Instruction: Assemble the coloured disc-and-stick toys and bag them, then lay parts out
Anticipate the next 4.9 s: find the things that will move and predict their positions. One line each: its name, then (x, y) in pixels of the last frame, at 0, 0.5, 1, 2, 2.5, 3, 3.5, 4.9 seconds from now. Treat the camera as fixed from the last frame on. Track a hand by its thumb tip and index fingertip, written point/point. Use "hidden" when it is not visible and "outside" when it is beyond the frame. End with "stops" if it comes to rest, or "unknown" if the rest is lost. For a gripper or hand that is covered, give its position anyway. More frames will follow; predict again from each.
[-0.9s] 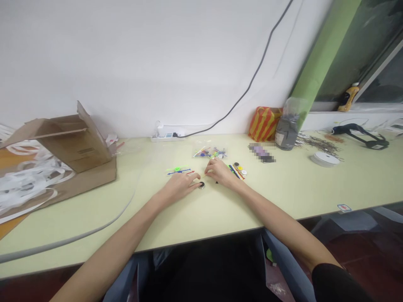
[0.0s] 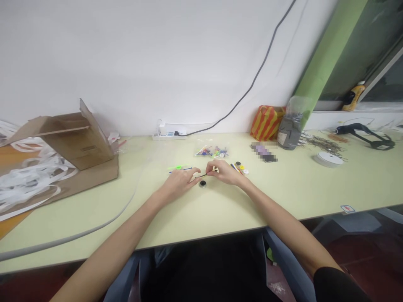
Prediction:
black disc: (203, 183) (203, 183) (203, 183) (203, 183) (203, 183) (203, 183) (203, 183) (186, 184)
black stick: (204, 174) (203, 176) (203, 178) (201, 182) (201, 183) (201, 183) (201, 183) (190, 182)
left hand: (201, 177)/(199, 173) (199, 179)/(194, 185) (199, 180)/(192, 187) (197, 184)/(190, 191) (196, 184)/(189, 191) (196, 185)/(187, 191) (195, 185)/(187, 190) (189, 186)/(189, 183)
right hand: (209, 173)/(208, 175) (206, 174)/(206, 176) (204, 177)/(211, 180) (208, 180)/(211, 183) (208, 181)/(211, 183) (207, 180)/(211, 184) (207, 178)/(211, 183) (218, 183)/(218, 183)

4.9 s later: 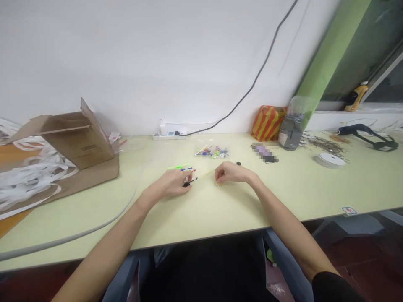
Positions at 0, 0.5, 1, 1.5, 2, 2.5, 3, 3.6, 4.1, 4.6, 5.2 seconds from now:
yellow disc: hidden (208, 181) (208, 181) (208, 181) (208, 181) (208, 182) (208, 182) (205, 189) hidden hidden hidden
yellow stick: (207, 174) (209, 174) (208, 173) (207, 173) (208, 181) (208, 183) (207, 183) (205, 192) (183, 191) (181, 190) (181, 179)
left hand: (189, 186)/(189, 183) (200, 187)/(202, 188) (201, 176)/(201, 171) (200, 179)/(197, 183) (200, 185)/(196, 188) (196, 188)/(197, 191) (201, 189)/(198, 191) (174, 167)/(185, 162) (183, 173)/(188, 173) (175, 164)/(183, 157) (167, 163)/(170, 155)
right hand: (218, 183)/(218, 183) (211, 173)/(209, 174) (210, 168)/(212, 172) (209, 169)/(211, 172) (213, 174)/(212, 172) (213, 176)/(212, 177) (212, 176)/(211, 178) (205, 195)/(203, 190) (185, 194)/(177, 182) (186, 192)/(176, 180) (188, 182)/(181, 173)

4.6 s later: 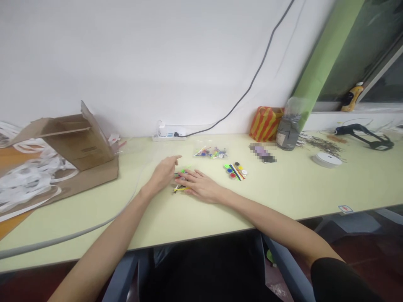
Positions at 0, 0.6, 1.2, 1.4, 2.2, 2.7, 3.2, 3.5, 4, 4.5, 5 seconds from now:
yellow stick: (180, 190) (181, 180) hidden hidden hidden hidden hidden hidden hidden hidden hidden
blue disc-and-stick toy: hidden (181, 168) (203, 159) stops
clear plastic bag: hidden hidden hidden hidden (166, 163) (157, 165) (157, 164) (157, 163) (154, 169) (174, 177) (190, 188)
left hand: (174, 165)/(182, 158) (166, 165)/(169, 156) (172, 168)/(166, 158) (170, 166)/(171, 162) (168, 165)/(165, 158) (159, 164)/(157, 155) (162, 164)/(156, 155) (161, 164)/(162, 157) (166, 165)/(155, 158) (183, 163)/(181, 164) (191, 171)/(191, 165)
right hand: (185, 192)/(175, 181) (187, 183)/(181, 174) (204, 172)/(201, 166) (200, 173)/(197, 165) (194, 181)/(183, 174) (195, 178)/(184, 174) (194, 178)/(183, 176) (195, 177)/(184, 176) (194, 177)/(185, 178) (195, 175)/(184, 172) (198, 166)/(195, 167)

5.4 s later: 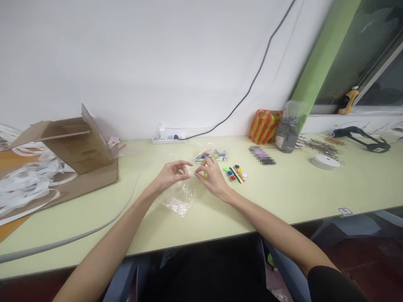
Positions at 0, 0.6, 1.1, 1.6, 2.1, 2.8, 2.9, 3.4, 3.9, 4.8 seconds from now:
black disc: hidden hidden hidden hidden hidden (205, 170) (205, 170) (205, 170) (205, 170) (213, 149)
black stick: hidden (205, 170) (205, 170) (205, 170) (205, 170) (205, 170) (205, 170) (205, 170) (205, 170) (211, 151)
red disc-and-stick toy: hidden hidden hidden hidden hidden (211, 168) (211, 168) (213, 162) (203, 158) hidden
clear plastic bag: (181, 195) (184, 205) (184, 200) (200, 175) (197, 174) (182, 164) (182, 164) (186, 162) stops
left hand: (192, 177)/(193, 166) (193, 191)/(198, 189) (191, 184)/(205, 185) (180, 166)/(184, 168) (180, 169)/(186, 160) (182, 172)/(177, 149) (184, 172)/(177, 149) (187, 173)/(180, 153) stops
right hand: (196, 172)/(196, 174) (194, 187)/(192, 190) (193, 185)/(189, 188) (196, 180)/(185, 173) (193, 184)/(183, 175) (211, 164)/(214, 166) (214, 167)/(219, 170) (218, 162)/(219, 165) (215, 158)/(210, 159) (222, 151)/(217, 153)

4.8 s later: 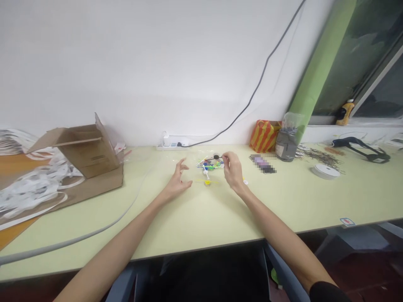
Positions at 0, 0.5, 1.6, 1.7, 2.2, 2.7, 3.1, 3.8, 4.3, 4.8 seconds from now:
black disc: (216, 157) (185, 182) (185, 182) (184, 182) (185, 182) (185, 183) (187, 183) hidden hidden hidden
black stick: (214, 159) (187, 177) (187, 178) (187, 177) (188, 177) (188, 178) hidden hidden hidden (195, 173)
yellow disc: (207, 183) (207, 183) (190, 180) (189, 180) (190, 181) (190, 181) (191, 182) (191, 180) (190, 179) (187, 178)
yellow stick: (204, 183) (204, 183) (190, 180) (190, 180) (191, 181) (191, 181) hidden hidden hidden (187, 183)
white disc-and-stick toy: (206, 173) (206, 173) (206, 173) (206, 173) (207, 177) (219, 161) (200, 174) hidden hidden (202, 184)
clear plastic bag: (191, 170) (193, 171) (192, 171) (192, 171) (193, 172) (193, 172) (196, 172) (200, 170) (193, 172) (193, 174)
left hand: (191, 182)/(186, 159) (192, 183)/(189, 160) (192, 183)/(190, 160) (193, 182)/(189, 160) (194, 183)/(190, 161) (193, 184)/(191, 162) (195, 185)/(192, 162) (195, 185)/(198, 169) (195, 182)/(195, 177) (197, 182)/(199, 173)
right hand: (224, 159)/(220, 160) (211, 169)/(207, 167) (211, 168)/(204, 166) (210, 174)/(203, 171) (207, 180)/(205, 180) (224, 158)/(219, 157) (205, 172)/(204, 168) (212, 166)/(207, 166) (209, 179)/(196, 162) (219, 172)/(213, 173)

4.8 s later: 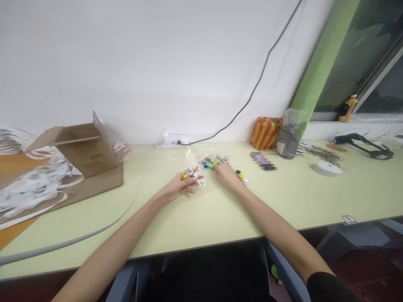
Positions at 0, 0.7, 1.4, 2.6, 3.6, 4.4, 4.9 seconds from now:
black stick: (194, 171) (200, 184) (198, 176) (202, 189) (202, 184) (196, 195) hidden
yellow disc: (186, 176) (191, 185) hidden (190, 188) hidden hidden hidden
red disc-and-stick toy: (198, 178) (201, 195) (201, 183) hidden (197, 193) (191, 204) (202, 187)
white disc-and-stick toy: (200, 182) (200, 190) (204, 186) (200, 200) (204, 190) (201, 199) hidden
green disc-and-stick toy: (212, 166) (212, 161) (189, 179) (194, 184) (196, 183) (193, 191) (198, 180)
blue disc-and-stick toy: (206, 165) (206, 165) (206, 165) (216, 156) (192, 183) (188, 192) (193, 182)
clear plastic bag: (192, 172) (198, 182) (195, 175) (199, 187) (197, 183) (193, 192) (197, 180)
left hand: (197, 180)/(198, 171) (199, 196)/(206, 185) (199, 188)/(203, 177) (200, 196)/(206, 183) (195, 173)/(200, 176) (192, 171)/(183, 171) (183, 168)/(177, 162)
right hand: (219, 170)/(213, 170) (221, 157)/(215, 161) (217, 168)/(211, 164) (228, 153)/(224, 152) (206, 165)/(207, 173) (203, 171)/(205, 176) (198, 163)/(199, 166)

